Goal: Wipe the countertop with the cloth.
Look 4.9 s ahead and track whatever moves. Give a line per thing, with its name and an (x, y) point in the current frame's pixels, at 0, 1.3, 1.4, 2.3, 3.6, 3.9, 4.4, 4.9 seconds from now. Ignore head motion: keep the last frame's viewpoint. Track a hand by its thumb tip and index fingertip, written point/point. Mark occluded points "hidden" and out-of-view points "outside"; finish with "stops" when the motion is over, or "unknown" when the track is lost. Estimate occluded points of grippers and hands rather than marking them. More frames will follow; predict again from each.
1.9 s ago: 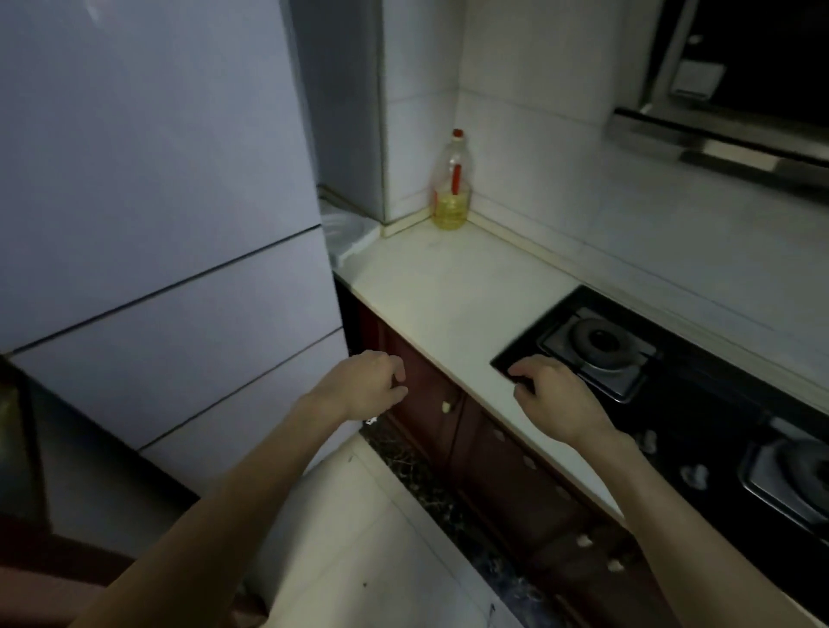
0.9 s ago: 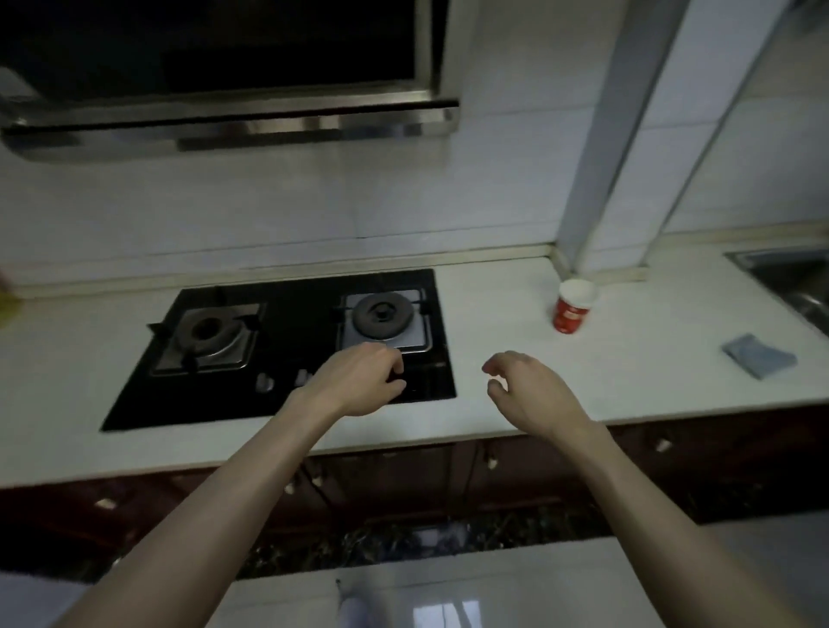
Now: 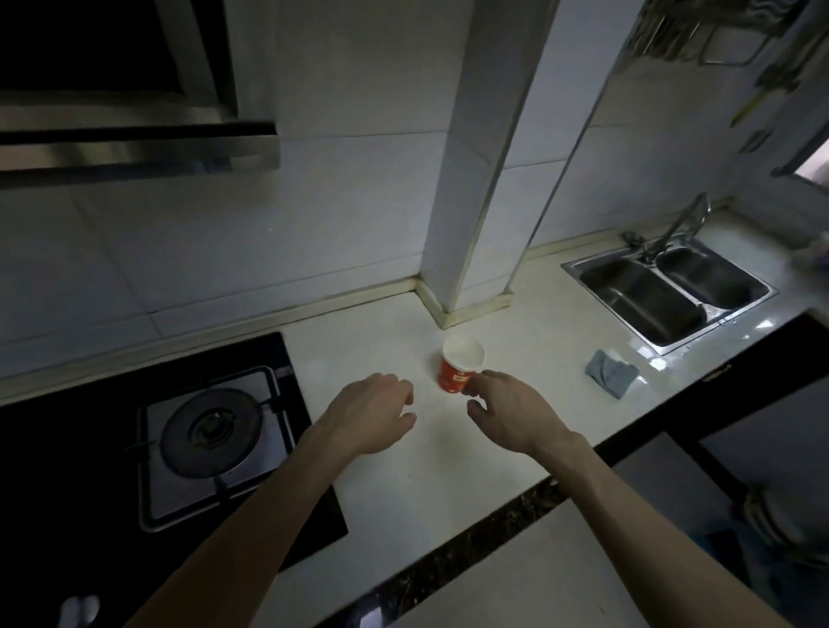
red and white paper cup: (459, 365) (450, 368) (449, 369) (406, 291) (418, 285) stops
left hand: (418, 404)/(411, 390) (461, 363)/(447, 358) (461, 363)/(447, 357) (406, 287)/(398, 283) (484, 390)/(473, 396) (537, 425)/(526, 431) (617, 478)/(599, 469) (620, 460)/(602, 448)
right hand: (474, 401)/(466, 392) (462, 377)/(460, 327) (462, 377)/(459, 328) (405, 293)/(415, 264) (516, 389)/(506, 384) (566, 422)/(553, 415) (651, 474)/(640, 465) (665, 442)/(649, 434)

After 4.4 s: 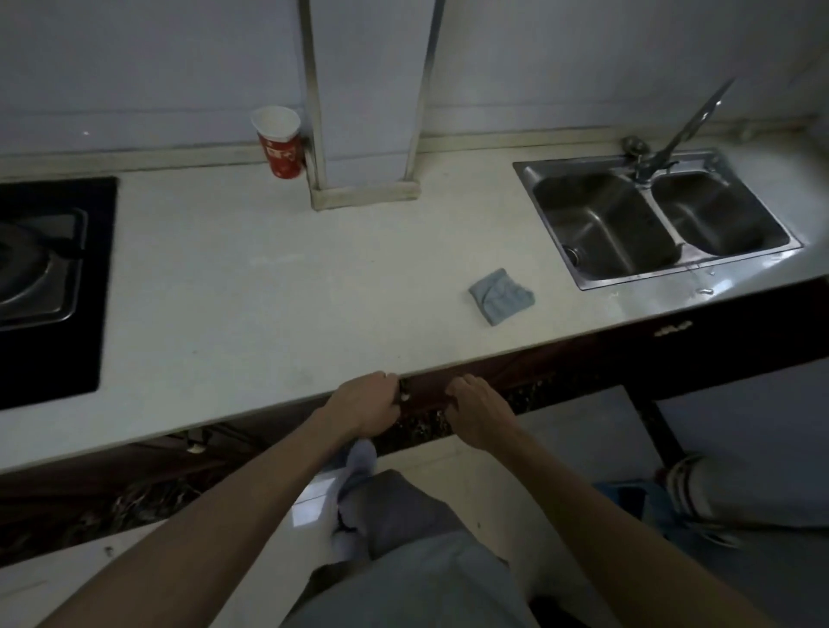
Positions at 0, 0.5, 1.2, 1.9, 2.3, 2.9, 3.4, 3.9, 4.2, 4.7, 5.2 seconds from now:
blue-gray folded cloth: (500, 297) (500, 297) (501, 301) (573, 315) (550, 280) (508, 203) (496, 163) (487, 189) (509, 236) (533, 313) (510, 317)
left hand: (399, 399)/(393, 387) (426, 383)/(421, 368) (462, 359)/(450, 351) (505, 307)/(482, 285) (503, 310)/(478, 287) (503, 309)/(478, 282) (500, 312)/(475, 285) (501, 313)/(474, 286) (502, 311)/(479, 285) (479, 318)/(471, 292) (471, 334)/(464, 309)
right hand: (451, 405)/(452, 394) (500, 378)/(493, 366) (501, 334)/(495, 302) (565, 334)/(565, 311) (541, 296)/(543, 272) (499, 216)/(500, 195) (484, 174)/(488, 158) (478, 207)/(480, 185) (504, 254)/(500, 237) (516, 332)/(519, 310) (499, 347)/(497, 311)

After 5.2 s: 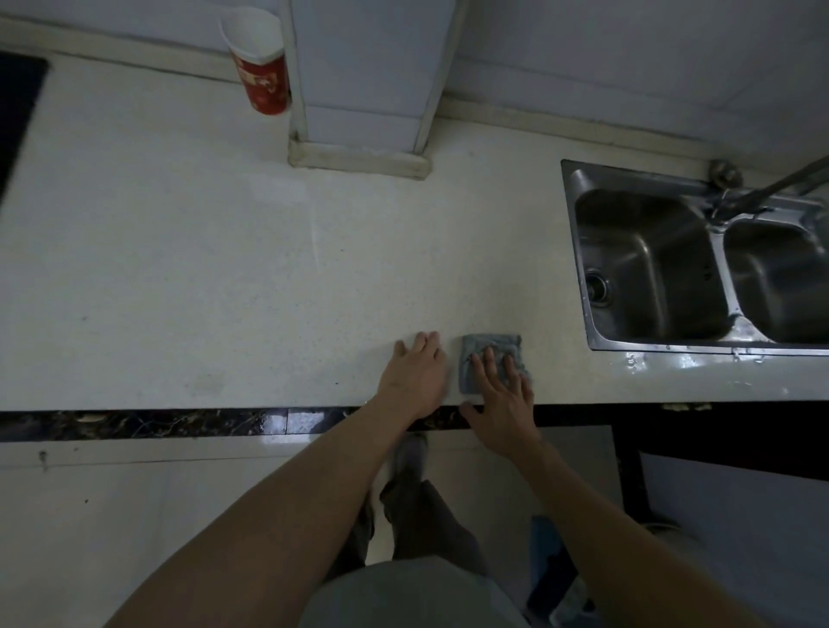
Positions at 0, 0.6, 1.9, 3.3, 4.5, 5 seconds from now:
blue-gray folded cloth: (492, 364) (507, 250) (458, 132) (457, 157) (490, 369) (440, 359)
left hand: (433, 378)/(437, 342) (468, 302)/(463, 263) (470, 271)/(459, 238) (464, 277)/(460, 242) (405, 433)/(403, 382) (397, 436)/(402, 378)
right hand: (463, 403)/(477, 354) (488, 274)/(491, 245) (433, 160)/(440, 120) (448, 197)/(439, 150) (474, 418)/(472, 359) (432, 407)/(424, 348)

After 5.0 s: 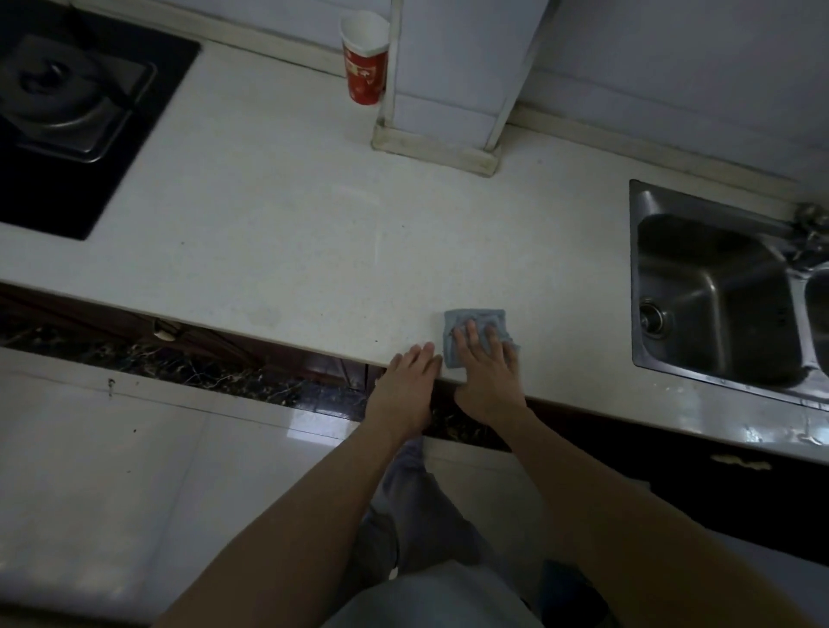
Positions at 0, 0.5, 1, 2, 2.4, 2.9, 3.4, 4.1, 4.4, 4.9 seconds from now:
blue-gray folded cloth: (477, 338) (470, 216) (467, 182) (432, 249) (383, 330) (398, 256) (422, 170) (437, 178) (479, 197) (352, 231)
left hand: (423, 401)/(438, 349) (424, 388)/(439, 343) (419, 378)/(434, 345) (295, 346)/(311, 311) (294, 358)/(310, 310) (288, 337)/(309, 305) (291, 329)/(309, 313) (297, 323)/(314, 307) (295, 327)/(312, 309) (289, 335)/(307, 304)
right hand: (461, 383)/(463, 324) (456, 253)/(457, 206) (453, 217)/(456, 174) (409, 289)/(421, 238) (340, 366)/(371, 317) (366, 275)/(388, 241) (389, 187)/(415, 161) (415, 191)/(426, 172) (443, 206)/(473, 187) (330, 253)/(342, 226)

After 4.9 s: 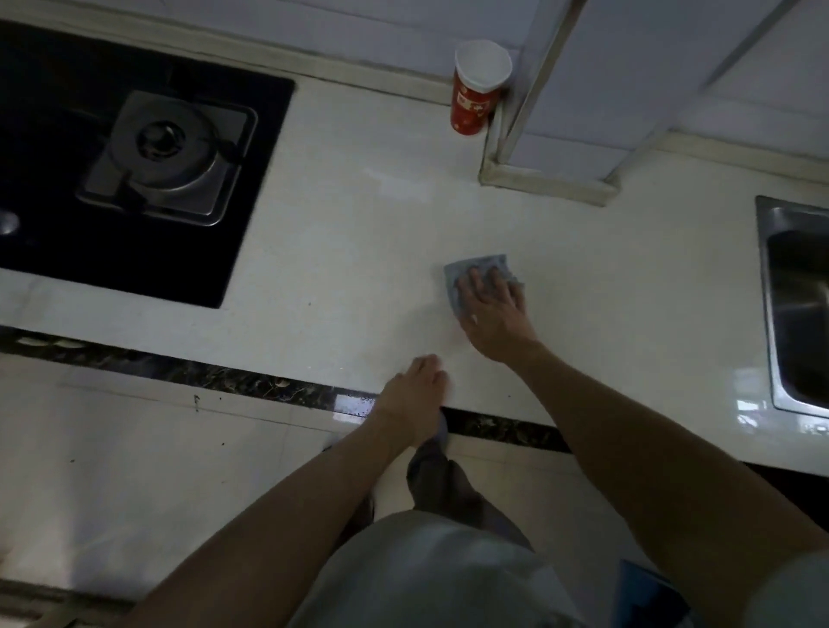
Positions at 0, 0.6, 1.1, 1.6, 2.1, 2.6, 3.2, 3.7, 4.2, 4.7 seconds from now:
blue-gray folded cloth: (479, 285) (420, 382) (413, 352) (441, 203) (450, 153) (432, 195) (384, 345) (323, 358) (360, 292) (401, 159)
left hand: (433, 402)/(442, 365) (327, 398)/(342, 352) (333, 389)/(343, 354) (338, 379)/(336, 359) (330, 375)/(343, 344) (330, 382)/(347, 348) (303, 368)/(323, 345) (243, 389)/(266, 348) (280, 364)/(297, 337) (285, 363)/(299, 339)
right hand: (460, 311)/(465, 277) (381, 422)/(404, 367) (380, 386)/(397, 336) (418, 220)/(427, 193) (427, 161)/(439, 142) (411, 235)/(419, 185) (360, 399)/(377, 344) (281, 402)/(309, 343) (327, 331)/(350, 276) (374, 195)/(390, 146)

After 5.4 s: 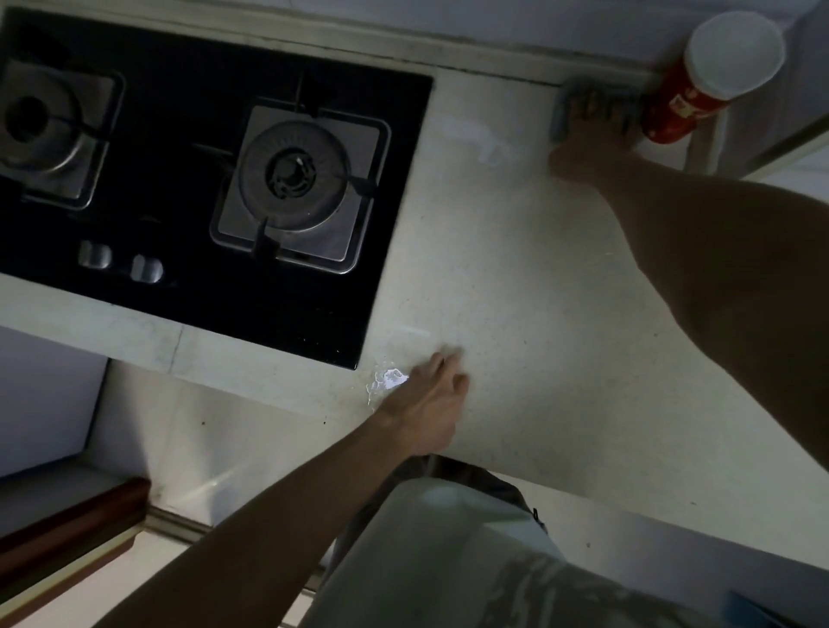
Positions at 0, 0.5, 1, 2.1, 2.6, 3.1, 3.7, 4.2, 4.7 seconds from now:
blue-gray folded cloth: (597, 114) (530, 156) (444, 303) (405, 321) (438, 210) (457, 115) (465, 90) (575, 139) (489, 161)
left hand: (443, 403)/(462, 369) (446, 416)/(462, 371) (368, 433)/(387, 401) (339, 410)/(348, 398) (378, 362)/(384, 331) (405, 326)/(410, 305) (412, 328)/(414, 293) (407, 324)/(409, 312) (411, 317)/(420, 294)
right hand: (554, 152)/(583, 95) (490, 209)/(513, 139) (422, 359)/(427, 296) (360, 358)/(390, 303) (411, 258)/(421, 193) (437, 165)/(439, 103) (446, 143)/(447, 74) (528, 198)/(565, 120) (453, 223)/(470, 148)

